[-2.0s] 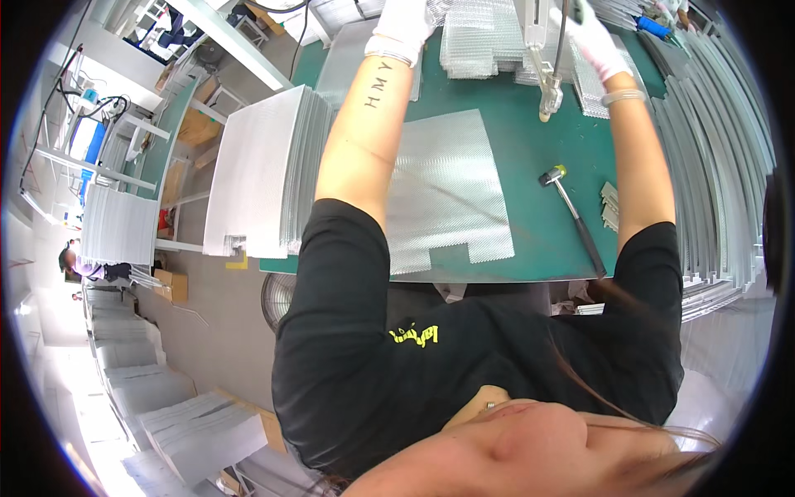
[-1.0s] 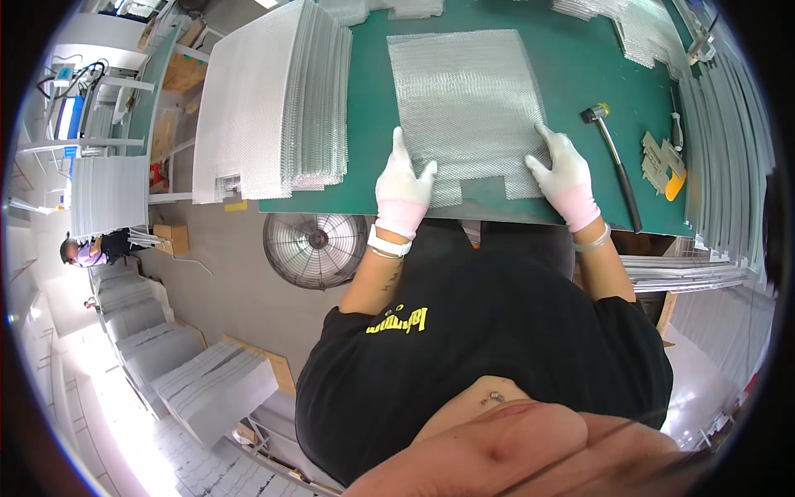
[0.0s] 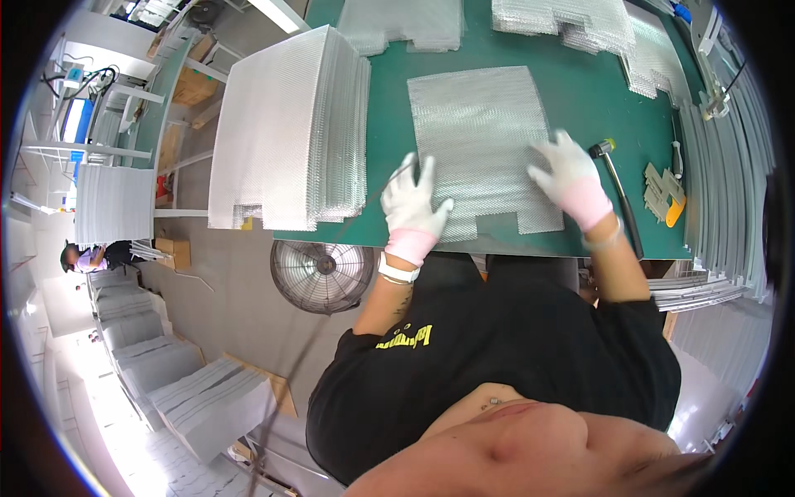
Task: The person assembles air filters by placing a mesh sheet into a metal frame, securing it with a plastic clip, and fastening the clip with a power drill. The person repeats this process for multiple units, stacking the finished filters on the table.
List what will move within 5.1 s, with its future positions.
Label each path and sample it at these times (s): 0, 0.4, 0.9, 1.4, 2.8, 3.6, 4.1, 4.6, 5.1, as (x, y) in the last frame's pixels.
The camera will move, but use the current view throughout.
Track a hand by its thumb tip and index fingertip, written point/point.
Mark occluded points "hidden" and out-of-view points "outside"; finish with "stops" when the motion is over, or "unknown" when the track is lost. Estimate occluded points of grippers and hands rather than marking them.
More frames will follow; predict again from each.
notched fine grey mesh sheet: (400, 21) (403, 3) outside (486, 140) (495, 144) (495, 144) (495, 144) hidden hidden
notched coarse silver mesh sheet: (653, 56) (653, 56) (653, 56) (653, 56) (653, 56) (666, 62) (453, 95) (483, 133) (485, 145)
left hand: (448, 200)/(425, 160) (458, 200)/(444, 167) (458, 198)/(446, 164) (440, 208)/(397, 169) (438, 203)/(429, 164) (458, 209)/(445, 164) (471, 167)/(457, 140) (459, 197)/(419, 149) (461, 196)/(429, 155)
right hand: (537, 167)/(536, 140) (442, 21)/(457, 9) outside (566, 186)/(570, 153) (623, 63)/(632, 66) (685, 40)/(705, 53) (569, 196)/(590, 169) (552, 195)/(567, 153) (543, 195)/(554, 166)

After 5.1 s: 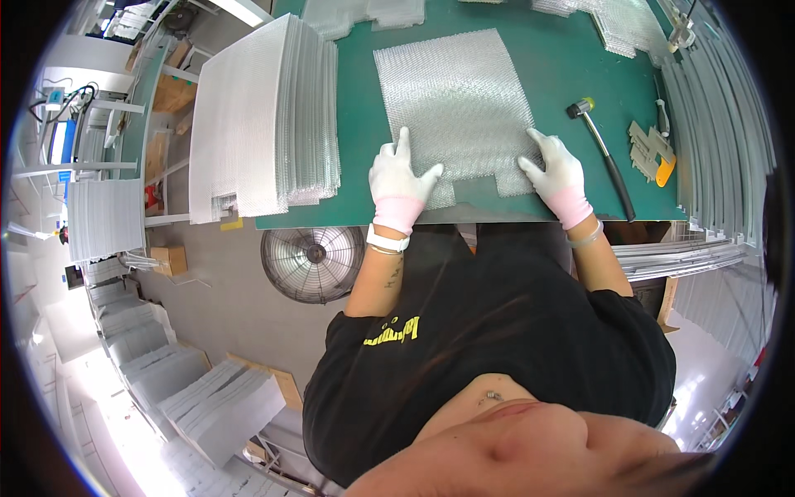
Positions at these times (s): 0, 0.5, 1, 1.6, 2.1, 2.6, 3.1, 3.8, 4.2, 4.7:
notched coarse silver mesh sheet: (457, 114) (460, 116) (466, 139) (465, 142) (466, 149) (466, 149) (466, 149) (484, 170) (487, 149) (478, 118)
grey plastic clip: hidden (661, 152) (637, 126) (488, 229) (483, 228) (481, 235) (482, 228) (529, 242) (500, 214) (492, 183)
left hand: (438, 168)/(401, 130) (431, 170)/(415, 122) (454, 272)/(456, 253) (453, 220)/(464, 220) (474, 228)/(481, 234) (467, 232)/(480, 233) (480, 214)/(485, 186) (522, 231)/(528, 188) (496, 193)/(516, 162) (508, 272)/(521, 262)
right hand: (523, 160)/(532, 130) (629, 132)/(633, 114) (637, 134)/(640, 119) (494, 228)/(484, 219) (497, 224)/(496, 214) (511, 219)/(506, 225) (485, 231)/(470, 234) (534, 226)/(525, 225) (494, 255)/(488, 240) (575, 247)/(578, 240)

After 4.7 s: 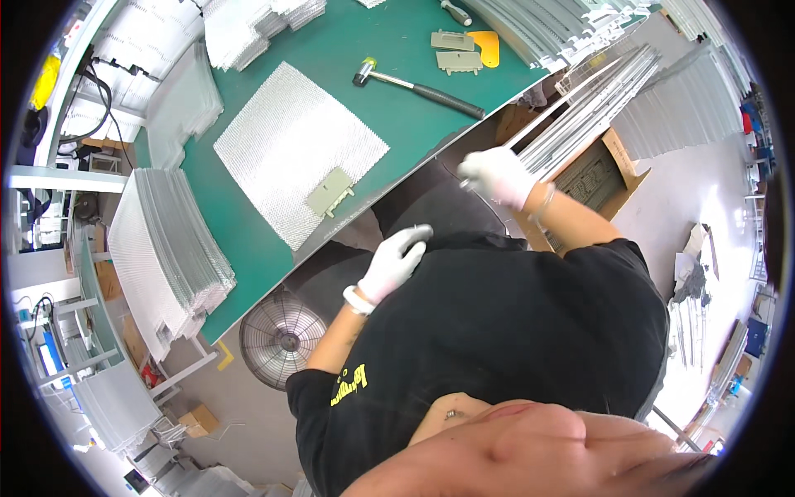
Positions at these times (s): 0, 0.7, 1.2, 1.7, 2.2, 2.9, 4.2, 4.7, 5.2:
notched coarse silver mesh sheet: (298, 152) (298, 152) (298, 152) (277, 142) (269, 135) (266, 141) (241, 157) (115, 146) (130, 92)
grey plastic clip: (329, 191) (329, 191) (329, 191) (298, 194) (292, 179) (291, 183) (317, 229) (187, 240) (197, 177)
metal frame strip: (547, 112) (406, 299) (438, 196) (403, 171) (390, 166) (388, 167) (439, 218) (331, 308) (300, 249)
left hand: (422, 251)/(428, 235) (233, 351)/(261, 325) (357, 264)/(298, 263) (334, 146)/(349, 137) (333, 130)/(339, 120) (325, 129)/(333, 122) (268, 291)/(242, 271) (160, 309)/(148, 292) (171, 241)/(180, 271)
right hand: (467, 184)/(467, 176) (638, 81)/(617, 66) (363, 101)/(361, 108) (403, 183)/(390, 149) (398, 185)/(385, 152) (399, 186)/(384, 156) (383, 150)/(354, 123) (255, 89)/(295, 79) (273, 66)/(276, 58)

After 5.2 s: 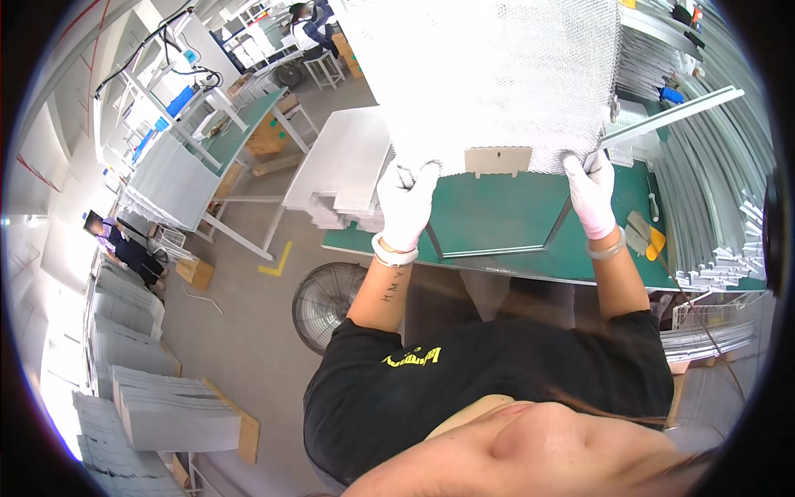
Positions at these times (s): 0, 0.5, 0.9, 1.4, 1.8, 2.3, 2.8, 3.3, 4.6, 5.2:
notched coarse silver mesh sheet: (487, 75) (488, 126) (492, 148) (496, 187) (498, 243) (510, 325) (498, 186) (500, 185) (520, 307) (509, 288)
grey plastic clip: (498, 160) (495, 213) (493, 220) (493, 231) (495, 237) (498, 244) (492, 227) stops
metal frame strip: (494, 251) (493, 250) (492, 242) (493, 241) (494, 216) (501, 245) (495, 239) (495, 241) (494, 238) (492, 235)
left hand: (433, 166)/(418, 184) (449, 217)/(445, 204) (432, 180)/(428, 183) (432, 206)/(426, 187) (423, 266)/(440, 256) (481, 284)/(484, 268) (429, 177)/(415, 167) (426, 164)/(414, 164) (450, 279)/(457, 264) (440, 265)/(438, 255)
right hand: (566, 154)/(569, 152) (544, 207)/(543, 187) (572, 162)/(568, 146) (566, 187)/(561, 169) (599, 219)/(597, 219) (591, 338)/(607, 328) (521, 239)/(575, 193) (542, 238)/(550, 203) (616, 316)/(610, 299) (618, 261)/(601, 240)

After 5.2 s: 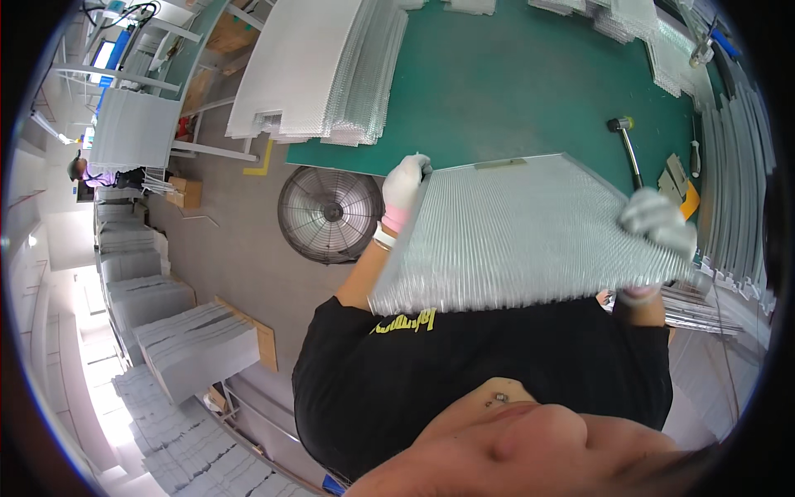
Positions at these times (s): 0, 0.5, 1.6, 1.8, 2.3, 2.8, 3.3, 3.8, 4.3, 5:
notched coarse silver mesh sheet: (515, 236) (498, 97) (502, 122) (491, 124) (471, 105) (473, 102) (473, 114) (498, 78) (484, 74) (513, 64)
grey plastic clip: (501, 164) (493, 161) (491, 180) (485, 183) (475, 180) (471, 177) (470, 179) (491, 169) (464, 110) (428, 48)
metal frame strip: (499, 160) (493, 166) (502, 126) (491, 128) (471, 108) (474, 105) (473, 114) (498, 78) (485, 71) (513, 64)
mallet with black handle: (634, 168) (634, 168) (634, 168) (634, 168) (634, 168) (634, 168) (634, 168) (634, 168) (669, 195) (746, 168)
left hand: (433, 176)/(430, 164) (383, 92)/(366, 79) (397, 87)/(366, 55) (398, 86)/(306, 62) (366, 65)/(333, 43) (371, 63)/(333, 41) (376, 71)/(347, 54) (374, 35)/(347, 1) (623, 137)/(650, 114) (653, 102)/(652, 55)
right hand: (661, 272)/(649, 233) (624, 60)/(682, 27) (597, 88)/(553, 55) (548, 77)/(493, 46) (562, 54)/(478, 21) (556, 53)/(476, 17) (551, 68)/(481, 30) (639, 170)/(648, 147) (652, 207)/(653, 191) (731, 206)/(748, 156)

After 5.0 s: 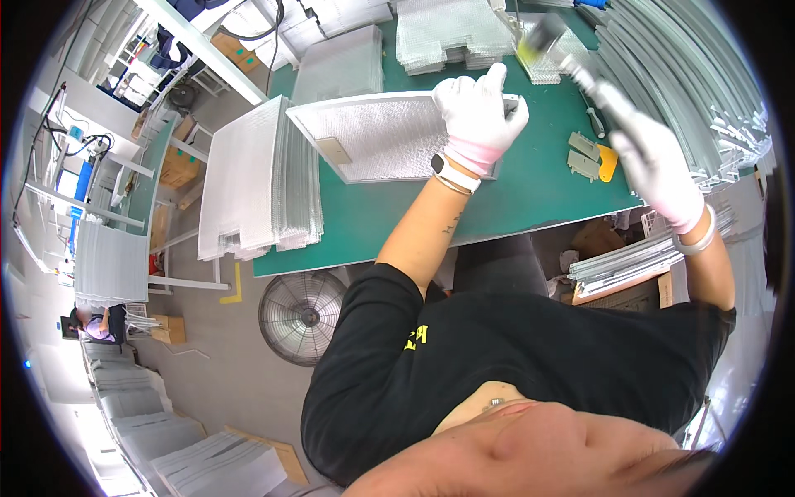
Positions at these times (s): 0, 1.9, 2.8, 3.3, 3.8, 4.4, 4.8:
notched coarse silver mesh sheet: (397, 137) (400, 139) (387, 133) (380, 138) (405, 180) (426, 233) (502, 254)
grey plastic clip: (332, 150) (330, 152) (335, 141) (334, 143) (360, 167) (384, 189) (482, 245)
metal frame strip: (397, 137) (400, 139) (387, 133) (380, 138) (405, 180) (426, 233) (502, 228)
mallet with black handle: (596, 93) (547, 167) stops
power drill with grey feeder attachment: (509, 19) (483, 19) (438, 27) (490, 66) (480, 44) (467, 71) (423, 116)
left hand: (519, 104)/(499, 67) (524, 114)/(512, 108) (526, 116)/(518, 111) (507, 124)/(497, 109) (478, 236)/(471, 231) (377, 192)/(357, 185) (468, 242)/(451, 225)

